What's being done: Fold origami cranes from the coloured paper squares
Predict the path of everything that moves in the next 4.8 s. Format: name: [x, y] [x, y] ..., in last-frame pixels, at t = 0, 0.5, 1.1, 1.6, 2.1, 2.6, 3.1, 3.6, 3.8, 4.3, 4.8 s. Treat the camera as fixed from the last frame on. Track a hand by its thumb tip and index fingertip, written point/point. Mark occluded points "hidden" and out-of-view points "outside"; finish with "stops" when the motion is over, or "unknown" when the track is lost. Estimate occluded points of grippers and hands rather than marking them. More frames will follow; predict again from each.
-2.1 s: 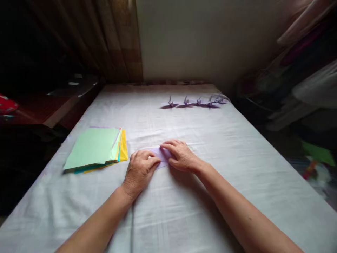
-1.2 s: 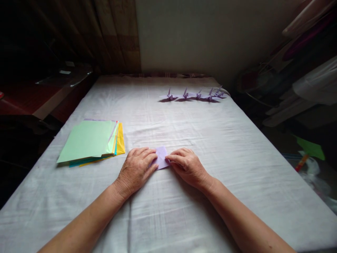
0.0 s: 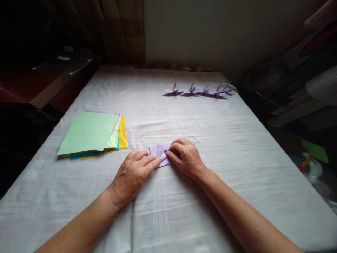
left hand: [155, 165]/[162, 160] [153, 167]/[162, 163] [152, 170]/[160, 166] [150, 170]/[157, 170] [155, 170]/[154, 173] [160, 164]/[158, 163] [159, 161]/[162, 147] [155, 154]/[159, 148] [155, 155]/[162, 151] [154, 158]/[162, 154] [156, 168]/[161, 154]
right hand: [168, 152]/[170, 154] [168, 152]/[168, 152] [168, 154]/[169, 153] [171, 151]/[170, 152] [171, 151]/[163, 147] [169, 153]/[166, 147] [166, 157]/[172, 158] [167, 156]/[168, 157] [162, 169]/[162, 159] [164, 170]/[161, 161] [165, 171]/[164, 166]

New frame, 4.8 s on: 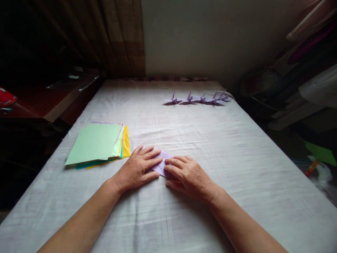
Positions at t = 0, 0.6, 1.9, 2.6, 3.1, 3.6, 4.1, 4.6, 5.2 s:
folded lilac origami paper: [162, 164] [161, 163] [165, 157] [164, 157] [164, 155] stops
left hand: [158, 175]/[163, 161] [153, 164]/[161, 161] [164, 169]/[165, 163] [168, 173]/[163, 167] [162, 163]/[158, 166] [161, 161]/[157, 164] [160, 163]/[164, 159] [163, 171]/[167, 163] [163, 171]/[167, 162]
right hand: [167, 177]/[166, 172] [173, 168]/[168, 169] [177, 161]/[170, 157] [173, 162]/[169, 158] [172, 160]/[169, 159] [172, 157]/[173, 159] [172, 157]/[174, 159] [171, 157]/[175, 159] [169, 158]/[173, 154]

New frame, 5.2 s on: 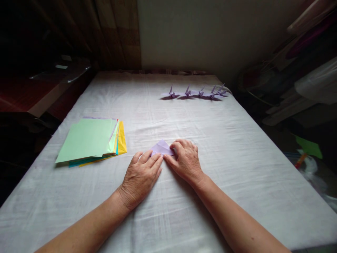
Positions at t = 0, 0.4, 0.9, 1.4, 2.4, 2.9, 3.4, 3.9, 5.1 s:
folded lilac origami paper: [162, 149] [160, 150] [160, 150] [161, 150] [168, 153] stops
left hand: [160, 167]/[164, 158] [157, 168]/[161, 161] [154, 169]/[157, 162] [156, 168]/[157, 160] [164, 153]/[163, 147] [165, 165]/[166, 161] [163, 167]/[164, 165] [159, 169]/[166, 164] [163, 175]/[166, 167]
right hand: [166, 154]/[170, 150] [172, 153]/[170, 150] [174, 151]/[170, 147] [174, 152]/[171, 151] [181, 155]/[171, 152] [174, 158]/[171, 159] [172, 153]/[172, 154] [169, 152]/[172, 152] [169, 150]/[170, 140]

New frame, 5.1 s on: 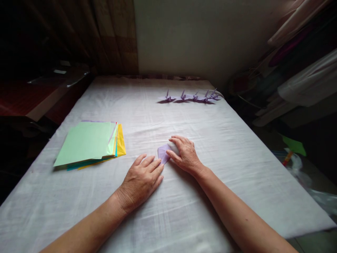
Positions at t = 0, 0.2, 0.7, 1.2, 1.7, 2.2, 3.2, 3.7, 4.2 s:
left hand: [162, 174]/[165, 167] [163, 175]/[165, 167] [161, 175]/[164, 171] [165, 166]/[166, 163] [161, 152]/[163, 153] [160, 165]/[161, 164] [159, 159]/[156, 162] [159, 159]/[156, 161] [156, 160]/[156, 160]
right hand: [167, 151]/[168, 141] [162, 155]/[167, 137] [165, 152]/[166, 141] [170, 150]/[170, 148] [180, 151]/[169, 148] [166, 164]/[165, 163] [169, 158]/[170, 159] [164, 158]/[170, 158] [170, 156]/[170, 158]

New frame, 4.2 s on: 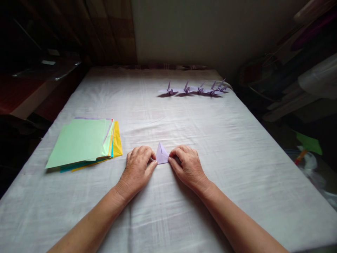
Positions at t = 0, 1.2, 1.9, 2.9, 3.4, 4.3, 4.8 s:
folded lilac origami paper: [162, 155] [163, 152] [164, 160] [167, 165] [166, 166] [164, 157] [167, 161]
left hand: [155, 162]/[155, 162] [150, 161]/[158, 150] [161, 169]/[161, 154] [153, 163]/[154, 164] [154, 166]/[157, 166] [150, 162]/[154, 161] [156, 167]/[160, 168]
right hand: [170, 158]/[170, 159] [170, 159]/[168, 160] [171, 160]/[171, 159] [167, 169]/[167, 153] [167, 171]/[164, 162] [175, 157]/[170, 158] [183, 150]/[171, 145]

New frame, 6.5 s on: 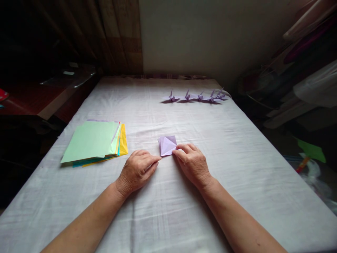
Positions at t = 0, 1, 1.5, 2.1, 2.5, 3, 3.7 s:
folded lilac origami paper: [167, 145] [169, 144] [159, 151] [158, 159] [159, 159] [157, 161] [153, 157]
left hand: [155, 162]/[160, 159] [155, 142]/[161, 140] [150, 153]/[149, 156] [157, 165]/[156, 168] [154, 162]/[154, 163] [153, 159]/[151, 160] [147, 151]/[148, 149]
right hand: [176, 153]/[172, 153] [177, 152]/[174, 149] [175, 154]/[169, 148] [169, 159]/[164, 156] [175, 162]/[167, 159] [167, 169]/[162, 167] [161, 166]/[164, 170]

